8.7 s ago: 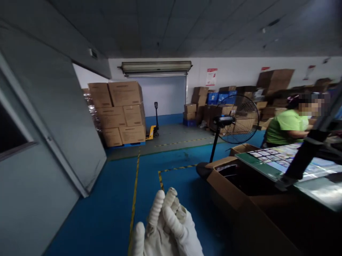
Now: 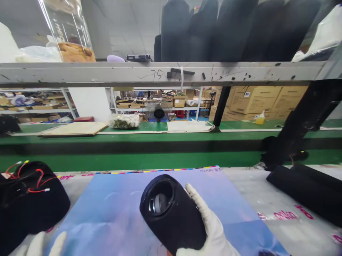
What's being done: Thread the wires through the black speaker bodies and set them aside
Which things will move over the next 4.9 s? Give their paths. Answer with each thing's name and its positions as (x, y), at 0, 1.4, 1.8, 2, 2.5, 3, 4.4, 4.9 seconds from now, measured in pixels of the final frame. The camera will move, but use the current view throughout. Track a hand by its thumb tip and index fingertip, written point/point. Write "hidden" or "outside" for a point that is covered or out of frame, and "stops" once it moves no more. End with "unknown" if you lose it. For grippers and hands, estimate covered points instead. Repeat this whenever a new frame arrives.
black fabric-covered speaker body: (172, 215) hidden (166, 255) (172, 254) (172, 239) (169, 220) (173, 225) (175, 228)

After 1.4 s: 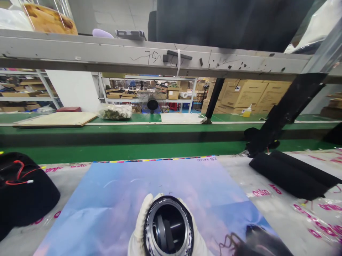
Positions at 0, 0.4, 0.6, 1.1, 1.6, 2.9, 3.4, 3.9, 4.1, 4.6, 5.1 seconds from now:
black fabric-covered speaker body: hidden (161, 233) (166, 231) (166, 219) (164, 202) (167, 207) (169, 210) (164, 207) (173, 198) (171, 195) (175, 200)

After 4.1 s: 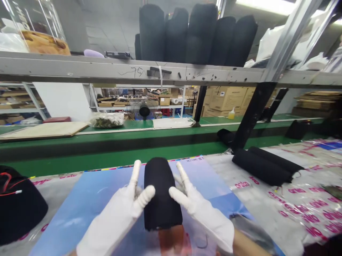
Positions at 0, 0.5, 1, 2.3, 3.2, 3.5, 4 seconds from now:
left hand: (149, 186)/(138, 165) (154, 208)/(142, 175) (156, 208)/(138, 178) (153, 219)/(165, 212) (161, 211)/(163, 193) (145, 206)/(139, 187) (158, 211)/(156, 194)
right hand: (170, 189)/(177, 164) (168, 216)/(177, 174) (176, 182)/(169, 164) (182, 211)/(174, 195) (175, 211)/(169, 200) (177, 211)/(172, 206) (170, 169)/(162, 169)

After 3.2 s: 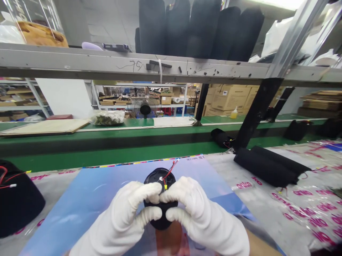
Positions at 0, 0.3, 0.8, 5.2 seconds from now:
black fabric-covered speaker body: (161, 198) (161, 199) (159, 197) (149, 221)
left hand: (156, 211)/(159, 191) (140, 205)/(133, 184) (153, 211)/(152, 192) (85, 205)/(111, 196)
right hand: (171, 211)/(165, 200) (174, 211)/(168, 205) (168, 167)/(160, 167) (147, 254)/(139, 239)

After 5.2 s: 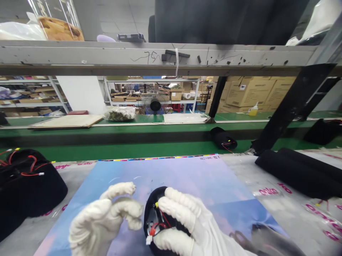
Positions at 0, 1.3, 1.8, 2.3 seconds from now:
black fabric-covered speaker body: (165, 220) (163, 137) stops
black fabric-covered speaker body: (295, 176) (295, 176) (295, 176) (240, 182)
black fabric-covered speaker body: (311, 166) (311, 166) (311, 166) (267, 176)
right hand: (165, 255)/(157, 239) (232, 128)/(237, 120) (307, 157)/(304, 156) (262, 164)/(256, 157)

